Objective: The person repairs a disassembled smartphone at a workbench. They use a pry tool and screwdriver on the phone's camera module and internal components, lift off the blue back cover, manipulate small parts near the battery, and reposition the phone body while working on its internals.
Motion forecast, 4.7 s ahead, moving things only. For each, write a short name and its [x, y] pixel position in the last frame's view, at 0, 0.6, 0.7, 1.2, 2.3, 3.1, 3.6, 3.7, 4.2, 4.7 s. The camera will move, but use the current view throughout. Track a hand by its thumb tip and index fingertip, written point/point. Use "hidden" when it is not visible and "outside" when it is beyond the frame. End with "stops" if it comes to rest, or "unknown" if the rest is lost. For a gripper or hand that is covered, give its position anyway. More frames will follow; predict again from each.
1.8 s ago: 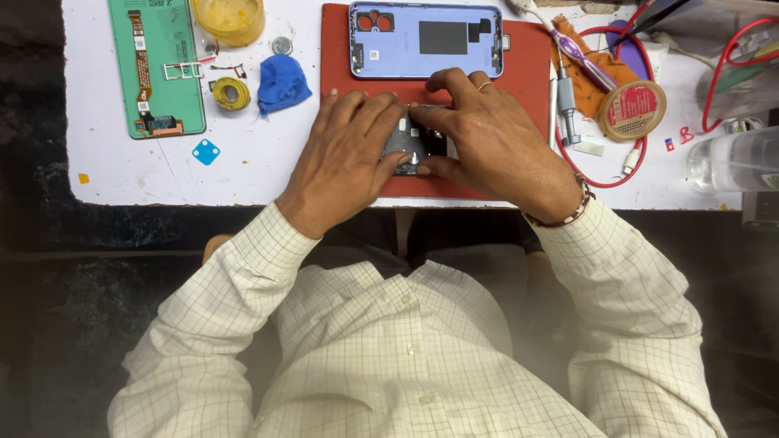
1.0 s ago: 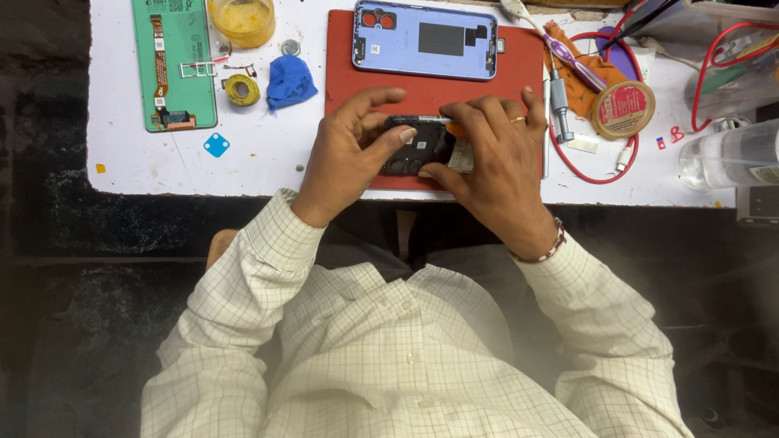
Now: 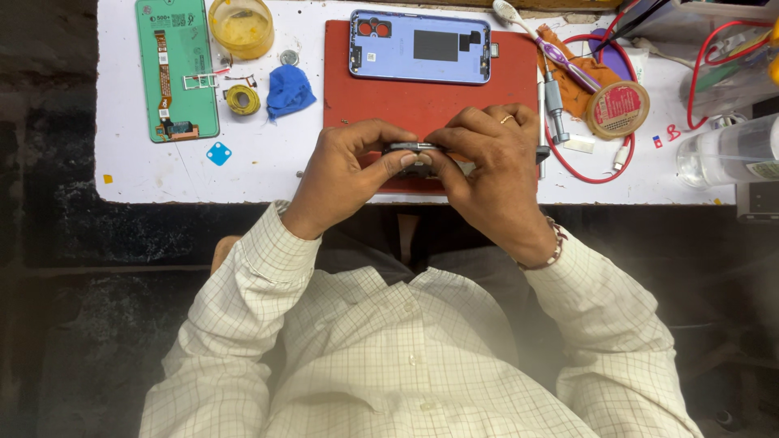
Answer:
opened smartphone body with battery: [441, 158] [449, 140] [449, 140] [448, 142] [460, 138] stops
grey precision screwdriver: [553, 100] [553, 100] [553, 100] [553, 100] [553, 100] [553, 100] [559, 103] [576, 96] [560, 78] [529, 69]
left hand: [407, 155]/[413, 143] [410, 161]/[403, 124] [410, 159]/[402, 124] [412, 177]/[384, 97] [339, 129]/[332, 119] [364, 130]/[353, 130] [375, 114]/[359, 108] [381, 116]/[362, 107] [411, 135]/[396, 126] [405, 127]/[390, 120]
right hand: [429, 151]/[433, 143] [431, 111]/[438, 103] [427, 111]/[432, 100] [412, 109]/[418, 100] [582, 107]/[598, 92] [553, 129]/[566, 118] [564, 125]/[571, 118] [578, 116]/[587, 105] [559, 95]/[563, 83] [533, 81]/[539, 72]

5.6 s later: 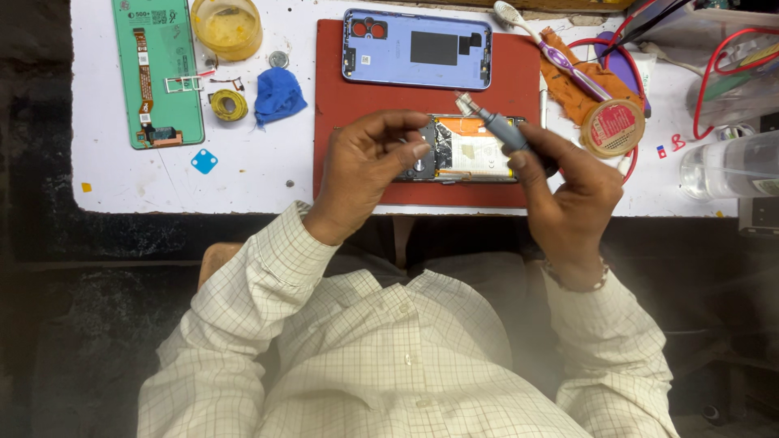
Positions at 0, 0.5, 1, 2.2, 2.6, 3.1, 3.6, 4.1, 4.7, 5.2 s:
grey precision screwdriver: [508, 133] [465, 161] [479, 157] [465, 174] [470, 170] [466, 174] [461, 178] [462, 180] [463, 175] [491, 164]
small metal shield plate: [465, 105] [442, 152] [445, 155] hidden hidden hidden hidden hidden hidden [449, 155]
left hand: [419, 147]/[422, 121] [415, 153]/[425, 140] [412, 149]/[425, 129] [403, 164]/[421, 151] [409, 167]/[426, 154] [403, 151]/[412, 142] [407, 157]/[418, 147] [409, 165]/[425, 154] [415, 172]/[433, 159] [417, 155]/[419, 121]
right hand: [515, 153]/[527, 129] [486, 179]/[475, 153] [496, 174]/[489, 147] [484, 186]/[475, 163] [493, 178]/[476, 163] [479, 189]/[476, 164] [478, 193]/[472, 168] [487, 188]/[471, 173] [483, 174]/[471, 164] [498, 180]/[510, 157]

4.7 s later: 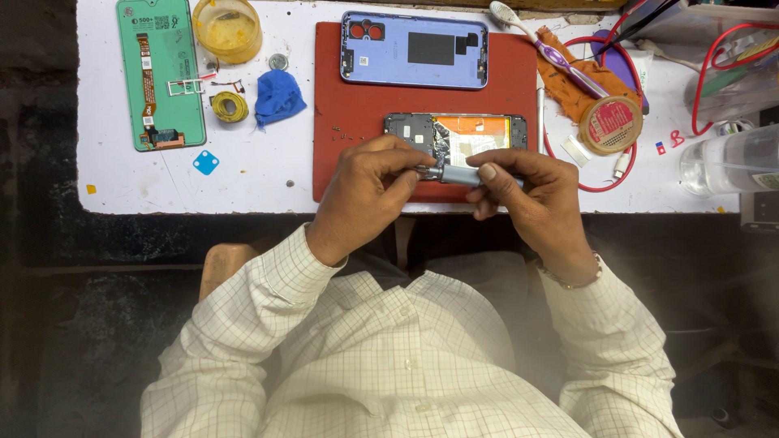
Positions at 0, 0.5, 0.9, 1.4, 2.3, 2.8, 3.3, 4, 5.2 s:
grey precision screwdriver: [464, 175] [491, 163] [489, 164] [491, 165] [494, 171] [472, 171] [468, 170] [468, 163] [447, 159]
small metal shield plate: hidden [448, 155] [446, 155] [445, 159] [458, 169] [448, 172] hidden hidden hidden
left hand: [415, 173]/[433, 160] [417, 155]/[419, 121] [420, 157]/[419, 125] [425, 158]/[427, 132] [415, 196]/[416, 130] stops
right hand: [483, 173]/[471, 164] [498, 180]/[509, 156] [495, 183]/[505, 160] [506, 171]/[515, 148] [500, 182]/[513, 157] [481, 187]/[488, 163] [475, 185]/[481, 161] [464, 176]/[469, 157] [421, 192]/[428, 107]

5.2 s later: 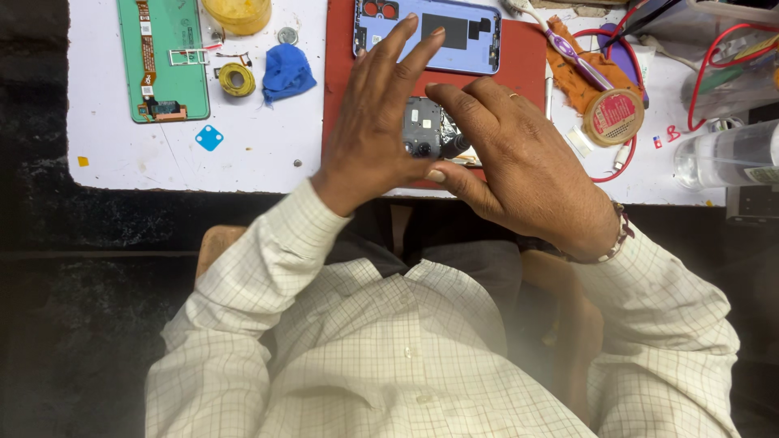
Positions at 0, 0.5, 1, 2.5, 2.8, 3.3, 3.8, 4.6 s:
grey precision screwdriver: [455, 145] [460, 145] [504, 142] [496, 126] [493, 126] [491, 96] [480, 91] [464, 72]
left hand: [454, 166]/[421, 34] [366, 94]/[360, 83] [382, 120]/[362, 118] [419, 116]/[407, 105] [419, 114]/[407, 104] [386, 83]/[376, 69] [387, 83]/[376, 66] [459, 93]/outside
right hand: [428, 177]/[437, 91] [450, 156]/[445, 115] [495, 149]/[509, 117] [502, 136]/[531, 114] [498, 141]/[524, 119] [486, 104]/[501, 72] [472, 99]/[480, 62] [422, 90]/[438, 33]

